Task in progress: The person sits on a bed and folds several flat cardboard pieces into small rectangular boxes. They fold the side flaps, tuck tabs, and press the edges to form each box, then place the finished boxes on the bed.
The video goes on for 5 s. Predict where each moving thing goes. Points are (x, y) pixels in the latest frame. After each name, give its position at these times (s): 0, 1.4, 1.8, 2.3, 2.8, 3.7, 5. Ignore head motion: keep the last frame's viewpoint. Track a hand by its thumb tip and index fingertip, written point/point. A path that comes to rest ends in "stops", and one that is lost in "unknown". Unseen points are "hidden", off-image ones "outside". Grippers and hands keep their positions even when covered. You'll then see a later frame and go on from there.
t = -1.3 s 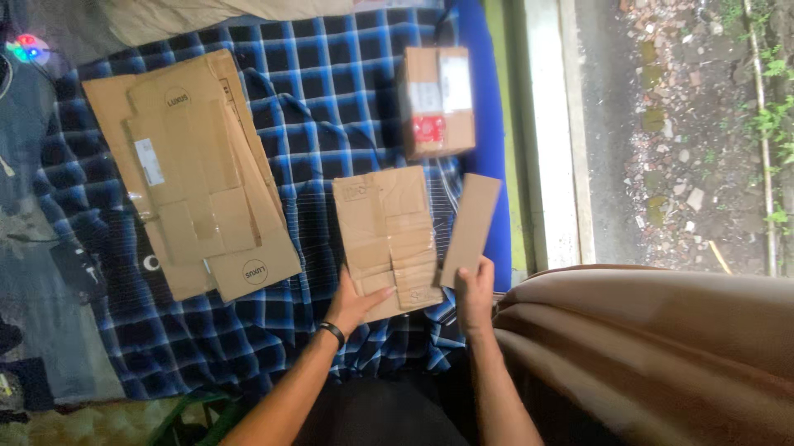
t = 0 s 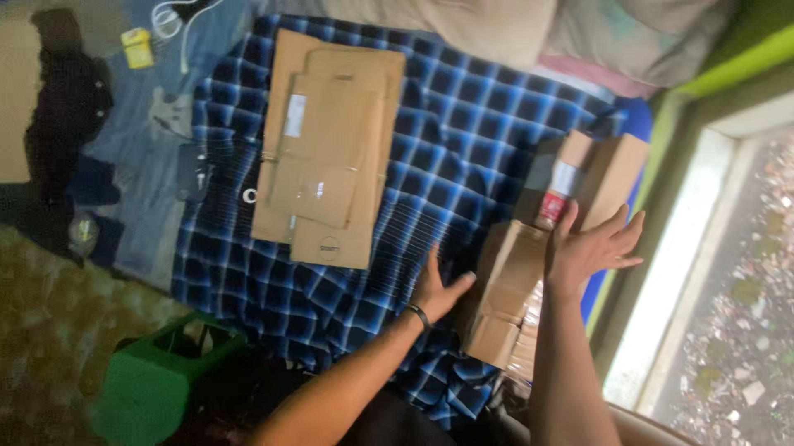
foldable cardboard carton with white label: (325, 151) (351, 135) (388, 222) (389, 269) (439, 257) (553, 279) (555, 294)
left hand: (470, 274)/(427, 235) (324, 201)/(321, 198) (374, 297)/(385, 283) (354, 293)/(352, 269) (376, 292)/(391, 260) (475, 313)/(510, 296) (526, 309)/(545, 266)
right hand: (562, 198)/(622, 202) (358, 243)/(371, 237) (393, 269)/(393, 257) (397, 322)/(399, 310) (460, 309)/(474, 299) (594, 371)/(610, 363) (551, 300)/(575, 277)

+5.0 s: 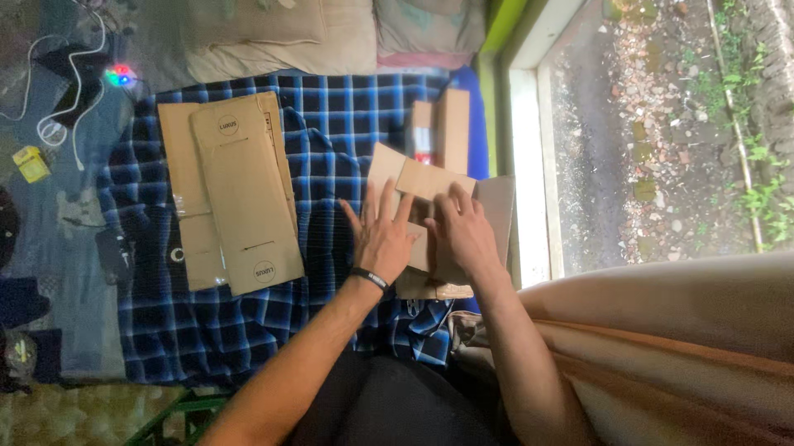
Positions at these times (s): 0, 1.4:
left hand: (415, 235)/(412, 196) (424, 264)/(432, 259)
right hand: (429, 220)/(439, 196) (481, 278)/(478, 271)

